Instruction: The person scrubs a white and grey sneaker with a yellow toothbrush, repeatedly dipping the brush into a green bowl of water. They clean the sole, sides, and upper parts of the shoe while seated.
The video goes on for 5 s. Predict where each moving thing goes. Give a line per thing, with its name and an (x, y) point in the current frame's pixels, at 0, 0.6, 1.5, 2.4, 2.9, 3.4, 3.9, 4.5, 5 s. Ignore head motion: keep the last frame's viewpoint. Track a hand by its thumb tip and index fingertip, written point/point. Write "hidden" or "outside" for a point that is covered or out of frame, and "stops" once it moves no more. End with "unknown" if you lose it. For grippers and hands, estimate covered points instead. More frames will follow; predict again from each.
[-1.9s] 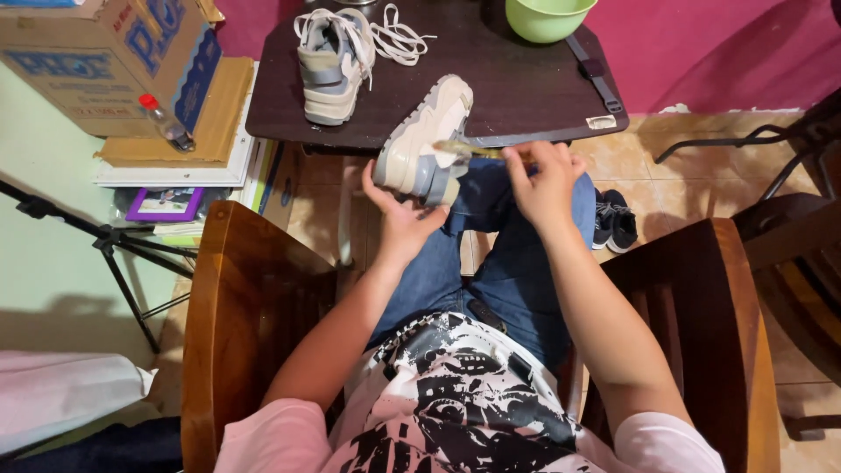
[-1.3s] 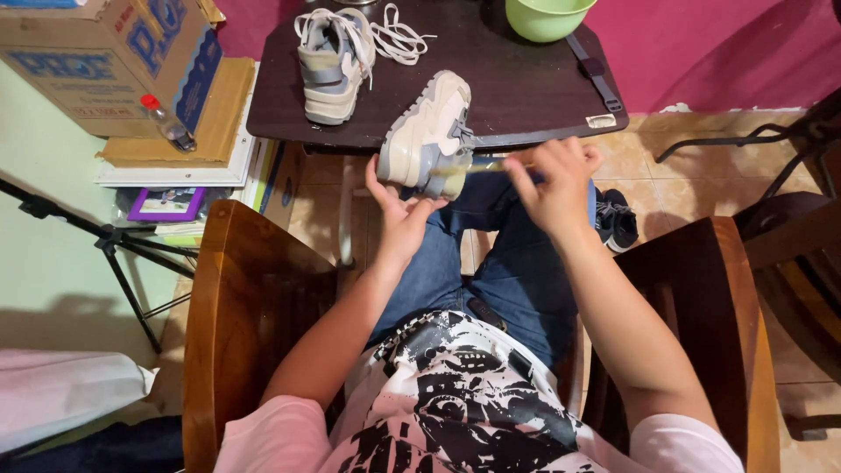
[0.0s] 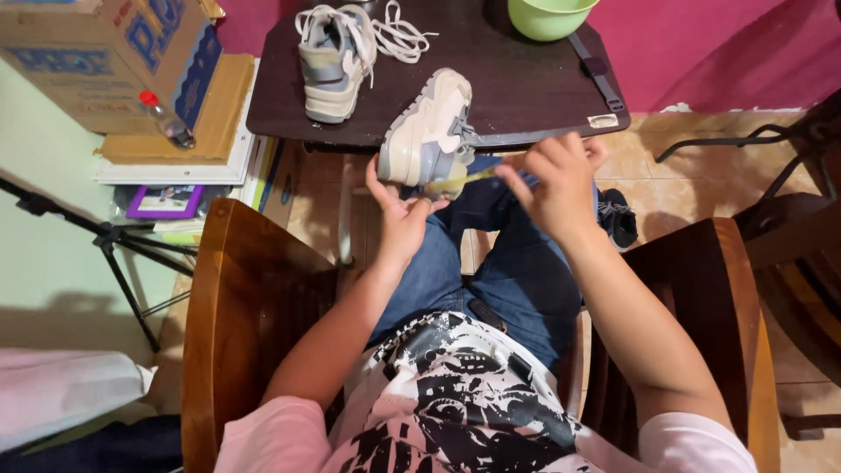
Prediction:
white and grey unlaced sneaker: (428, 134) (431, 133) (433, 134) (425, 149) (421, 176) (411, 173) (411, 173) (420, 181) (421, 180)
yellow toothbrush: (476, 176) (477, 173) (479, 172) (497, 117) (492, 144) (460, 160) (472, 152) (472, 157) (458, 189)
left hand: (427, 203)/(370, 158) (430, 206)/(374, 159) (418, 194)/(384, 161) (420, 191)/(368, 193) (411, 223)/(368, 215) (392, 220)/(356, 219) (396, 222)/(357, 218) (416, 231)/(365, 216) (416, 232)/(368, 218)
right hand: (498, 169)/(512, 168) (497, 161)/(514, 164) (506, 165)/(517, 163) (525, 152)/(518, 144) (518, 172)/(512, 150) (493, 183)/(481, 166) (495, 182)/(488, 160) (495, 186)/(487, 168) (490, 208)/(479, 193)

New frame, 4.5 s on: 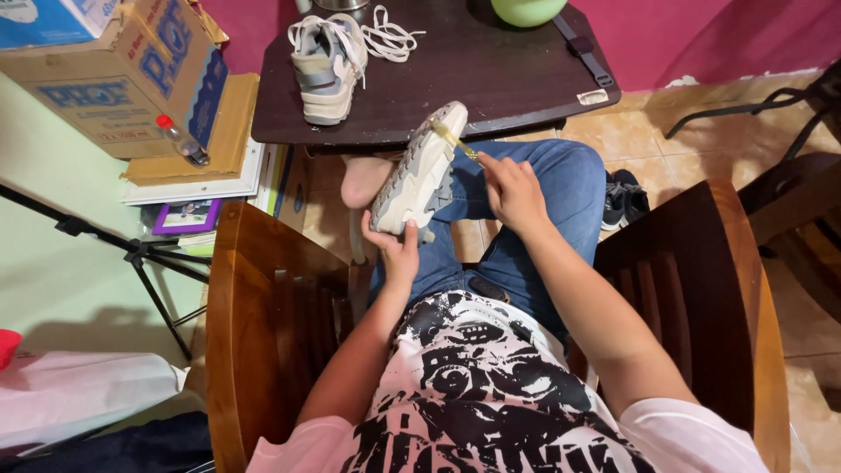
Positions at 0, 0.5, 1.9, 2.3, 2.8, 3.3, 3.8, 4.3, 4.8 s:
yellow toothbrush: (463, 146) (452, 178) (457, 178) (446, 201) (467, 175) (463, 181) (464, 179) (464, 179) (475, 162)
right hand: (488, 172)/(477, 156) (485, 194)/(471, 180) (487, 198)/(476, 183) (480, 213)/(467, 202) (490, 200)/(483, 184) (491, 201)/(482, 186) (487, 204)/(481, 187) (488, 205)/(481, 188) (490, 193)/(487, 174)

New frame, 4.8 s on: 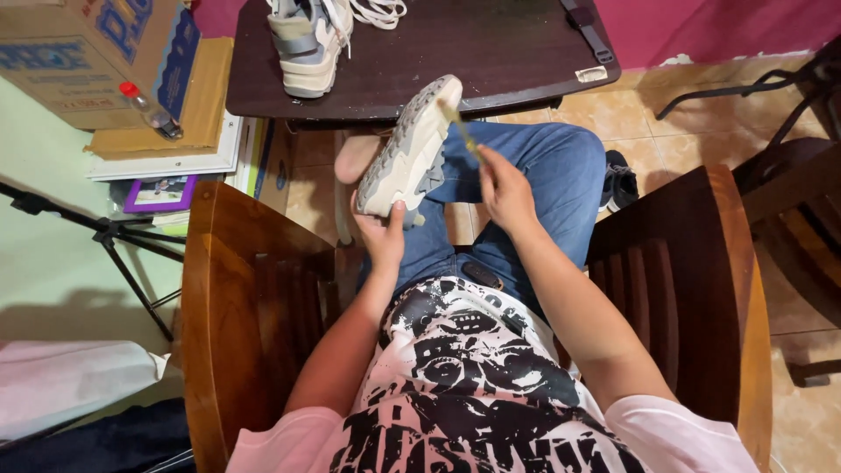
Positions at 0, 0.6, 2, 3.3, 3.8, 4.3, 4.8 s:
yellow toothbrush: (465, 134) (440, 132) (455, 131) (433, 165) (436, 169) (447, 169) (438, 182)
left hand: (404, 200)/(356, 188) (382, 190)/(363, 182) (394, 193)/(370, 183) (400, 195)/(367, 182) (406, 199)/(354, 185) (402, 201)/(356, 188) (392, 198)/(360, 189)
right hand: (481, 167)/(477, 147) (460, 164)/(455, 141) (468, 162)/(463, 139) (457, 187)/(450, 173) (459, 194)/(453, 178) (468, 193)/(462, 180) (463, 207)/(456, 194)

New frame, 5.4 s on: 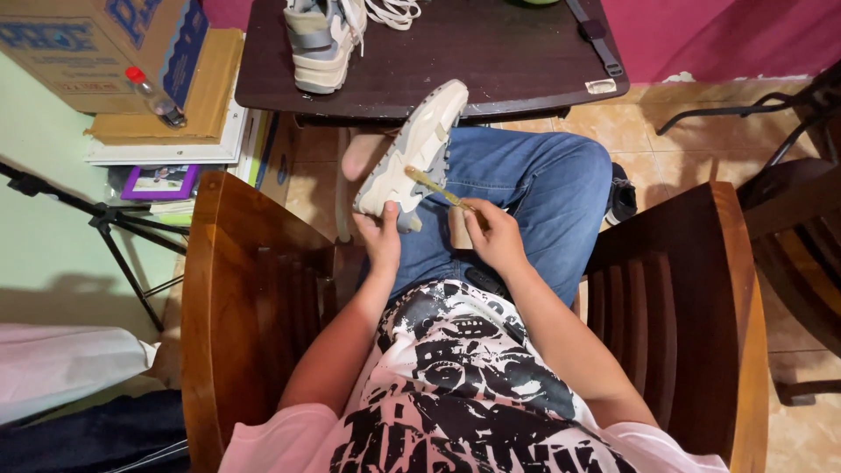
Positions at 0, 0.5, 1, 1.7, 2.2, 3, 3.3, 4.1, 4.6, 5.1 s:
yellow toothbrush: (440, 191) (441, 190) (443, 187) (445, 180) (436, 196) (435, 193) (441, 190) (433, 207) stops
left hand: (396, 200)/(364, 192) (380, 195)/(359, 191) (371, 195)/(355, 201) (367, 196)/(357, 191) (371, 198)/(358, 194) (382, 196)/(354, 193) (394, 200)/(357, 190) (394, 202)/(358, 191) (381, 201)/(355, 194) (379, 196)/(357, 192)
right hand: (462, 212)/(458, 200) (467, 211)/(462, 197) (466, 212)/(460, 199) (471, 210)/(464, 199) (459, 218)/(455, 205) (458, 216)/(453, 203) (465, 213)/(459, 199) (465, 219)/(459, 212) (464, 224)/(468, 225) (464, 223)/(462, 217)

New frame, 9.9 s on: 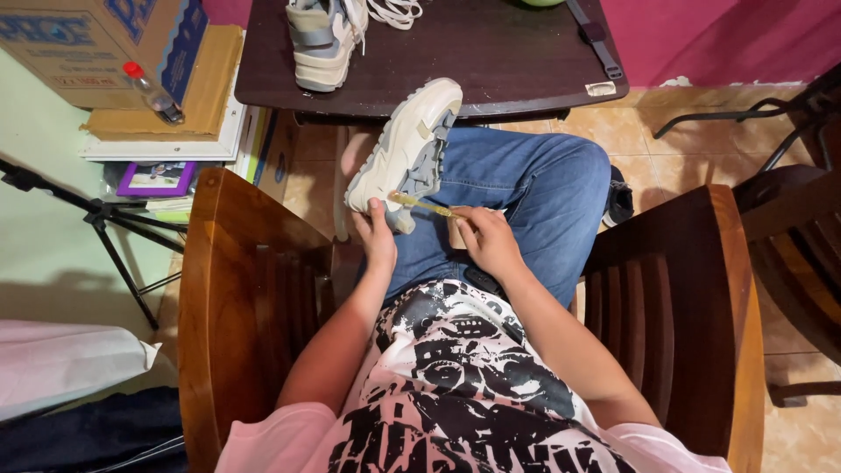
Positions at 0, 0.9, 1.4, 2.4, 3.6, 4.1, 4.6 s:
left hand: (374, 188)/(353, 191) (364, 195)/(363, 192) (366, 194)/(365, 193) (376, 191)/(351, 190) (403, 204)/(374, 191) (401, 208)/(374, 194) (405, 210)/(373, 194)

